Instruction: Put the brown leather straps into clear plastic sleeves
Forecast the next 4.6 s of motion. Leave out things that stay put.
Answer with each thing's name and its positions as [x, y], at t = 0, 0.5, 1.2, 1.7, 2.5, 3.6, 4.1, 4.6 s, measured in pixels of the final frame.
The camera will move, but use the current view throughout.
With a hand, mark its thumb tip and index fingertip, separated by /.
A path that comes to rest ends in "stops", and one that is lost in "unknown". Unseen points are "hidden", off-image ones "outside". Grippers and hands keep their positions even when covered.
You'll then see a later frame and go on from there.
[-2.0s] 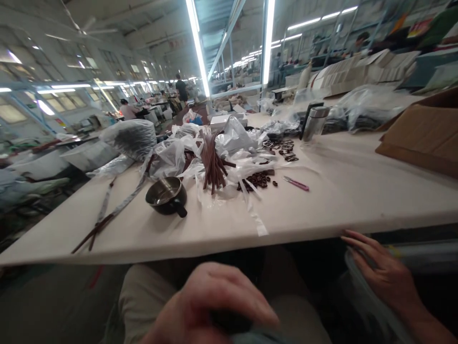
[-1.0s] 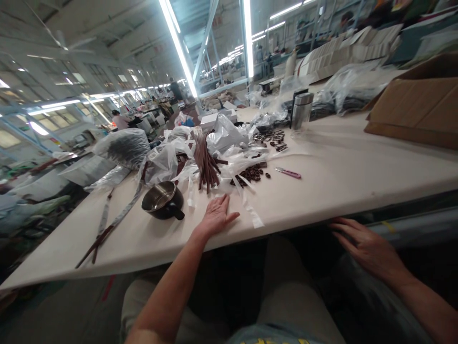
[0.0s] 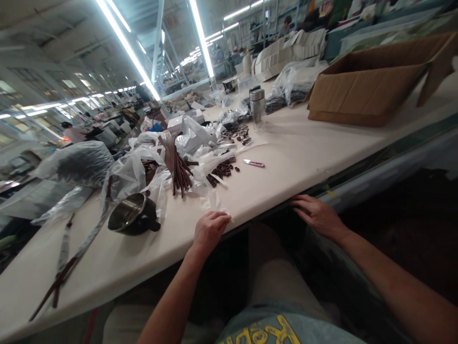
long clear plastic sleeve: [217, 204] [214, 228] [218, 230] [224, 231] [224, 235] [280, 222] [266, 181] [265, 175]
left hand: [229, 221]/[232, 220] [223, 266]/[227, 266] [213, 258]/[226, 260] [227, 259]/[238, 258] [236, 268]/[237, 264] [234, 278]/[235, 281] [147, 227]/[146, 227] [187, 210]/[186, 205]
right hand: [296, 208]/[289, 207] [219, 243]/[220, 248] [212, 231]/[220, 234] [219, 228]/[223, 231] [221, 235]/[224, 239] [251, 230]/[252, 237] [240, 182]/[239, 187] [240, 180]/[239, 183]

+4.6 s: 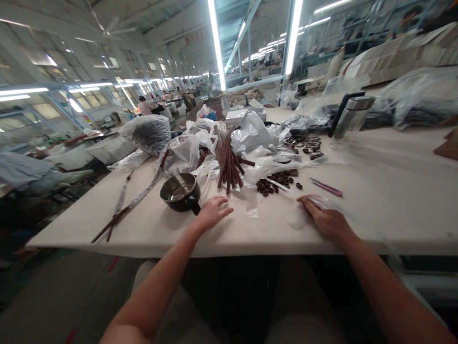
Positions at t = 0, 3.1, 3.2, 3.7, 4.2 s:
black steel mug with handle: [180, 192] [188, 198] [190, 197] [204, 197] [213, 196]
left hand: [232, 209]/[230, 204] [189, 221]/[184, 232] [190, 222]/[185, 233] [202, 224]/[196, 233] [211, 222]/[203, 232]

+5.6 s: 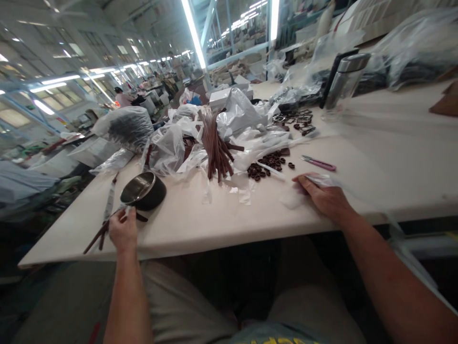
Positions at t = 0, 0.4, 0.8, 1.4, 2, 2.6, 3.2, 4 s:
long clear plastic sleeve: [342, 187] [344, 189] [349, 191] [346, 190] [348, 190] [344, 189] [338, 184] [324, 242]
left hand: [134, 209]/[129, 212] [233, 221]/[229, 197] [230, 206]/[220, 206] [234, 202]/[220, 198] [239, 200]/[221, 197] [231, 202]/[217, 189] [209, 257]/[201, 254] [247, 274]/[252, 266]
right hand: [299, 178]/[294, 183] [299, 177]/[294, 182] [299, 176]/[292, 183] [300, 178]/[292, 184] [300, 178]/[293, 184] [300, 178]/[293, 183] [299, 178]/[294, 182] [264, 236]/[261, 242]

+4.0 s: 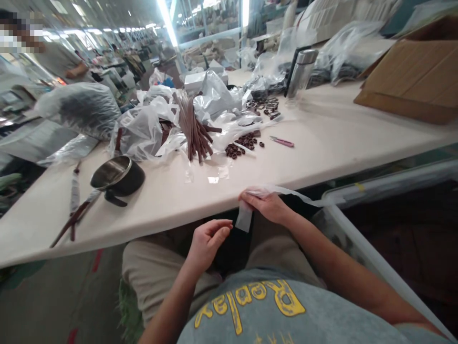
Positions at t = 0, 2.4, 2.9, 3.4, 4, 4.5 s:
long clear plastic sleeve: [282, 191] [197, 229] [197, 230] [198, 232] [200, 234] [214, 233]
long brown leather strap: hidden hidden [286, 236] [256, 255] [260, 255] [250, 246]
left hand: [227, 227]/[231, 223] [198, 227]/[204, 231] [199, 230]/[202, 231] [199, 233]/[202, 233] [201, 234]/[204, 234] [226, 239]/[226, 242]

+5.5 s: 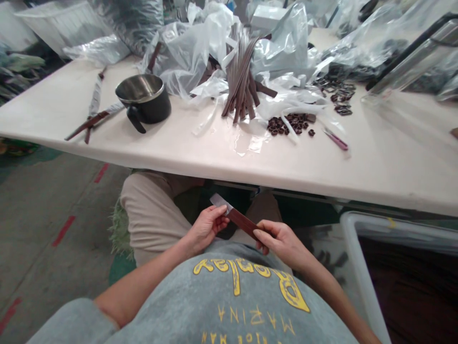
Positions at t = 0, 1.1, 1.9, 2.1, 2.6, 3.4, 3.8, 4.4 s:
long clear plastic sleeve: [221, 204] [238, 224] [255, 255] [257, 249] [242, 231] [246, 232] [258, 250] [239, 233]
long brown leather strap: [250, 227] [248, 251] [255, 255] [257, 249] [239, 228] [241, 231] [255, 246] [236, 228]
left hand: [226, 208]/[225, 210] [241, 227]/[238, 233] [216, 200]/[224, 199] [228, 200]/[236, 202] [232, 198]/[239, 199] [257, 229]/[260, 224] unknown
right hand: [252, 232]/[256, 242] [242, 219]/[231, 216] [291, 241]/[284, 248] [261, 231]/[259, 238] [248, 238]/[251, 246] [255, 237]/[252, 242] [251, 232]/[253, 240] [242, 244]/[246, 251]

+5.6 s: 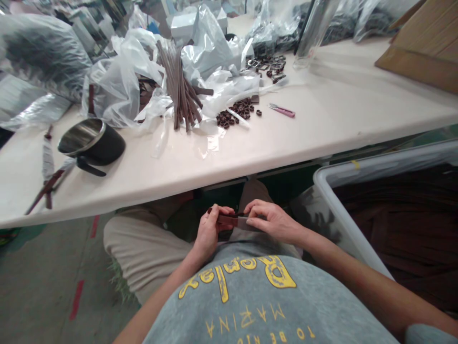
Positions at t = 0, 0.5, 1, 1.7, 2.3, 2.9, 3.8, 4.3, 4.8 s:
long clear plastic sleeve: [248, 225] [264, 225] [266, 231] [251, 212] [263, 208] [276, 203] [281, 194] [302, 229] [285, 234]
long brown leather strap: [235, 223] [246, 221] [251, 226] [241, 208] [255, 201] [267, 194] [272, 188] [270, 193] [270, 193]
small brown leather loop: hidden hidden hidden hidden hidden hidden [227, 113] [255, 187] [262, 188]
left hand: [219, 205]/[228, 214] [229, 210]/[231, 220] [241, 209]/[241, 222] [235, 199]/[234, 210] [250, 195]/[245, 207] [267, 187]/[259, 197] [226, 119]/[227, 115] [254, 184]/[250, 177] [260, 189]/[251, 183]
right hand: [247, 221]/[252, 227] [258, 229]/[272, 236] [254, 220]/[257, 227] [250, 211]/[250, 213] [260, 202]/[255, 199] [272, 193]/[271, 199] [272, 187]/[271, 191] [278, 195]/[275, 203] [270, 196]/[268, 202]

